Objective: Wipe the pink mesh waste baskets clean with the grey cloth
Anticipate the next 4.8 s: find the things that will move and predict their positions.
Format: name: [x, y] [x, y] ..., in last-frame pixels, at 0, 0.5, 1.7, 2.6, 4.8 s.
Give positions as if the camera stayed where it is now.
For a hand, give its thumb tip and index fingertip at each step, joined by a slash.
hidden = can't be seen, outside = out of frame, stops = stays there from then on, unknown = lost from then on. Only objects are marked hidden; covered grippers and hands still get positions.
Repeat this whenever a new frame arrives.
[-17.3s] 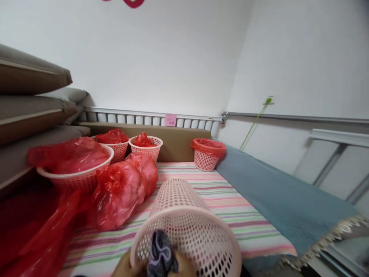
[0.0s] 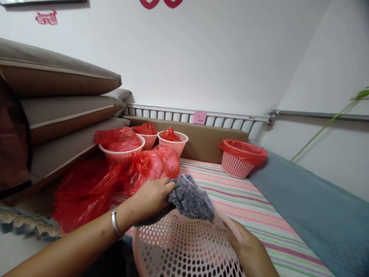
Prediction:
empty pink mesh waste basket: [187, 242] [195, 235] [188, 226] [186, 234] [197, 241]
grey cloth: [187, 199] [153, 204] [153, 195] [143, 209] [153, 212]
left hand: [169, 198]/[171, 193] [147, 206]/[152, 196] [147, 197]/[147, 194] [139, 208]/[138, 204] [153, 213]/[154, 202]
right hand: [222, 225]/[215, 214] [234, 248]/[230, 236] [231, 236]/[228, 221] [219, 222]/[217, 205] [234, 237]/[227, 222]

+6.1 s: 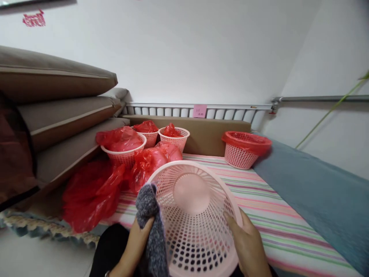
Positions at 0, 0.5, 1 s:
empty pink mesh waste basket: [193, 217] [191, 216] [206, 214]
grey cloth: [151, 227] [161, 230] [202, 212]
left hand: [152, 212]/[150, 206] [163, 239]/[162, 229] [181, 202]/[185, 185]
right hand: [224, 209]/[224, 201] [224, 219]/[225, 209] [242, 218]/[241, 207]

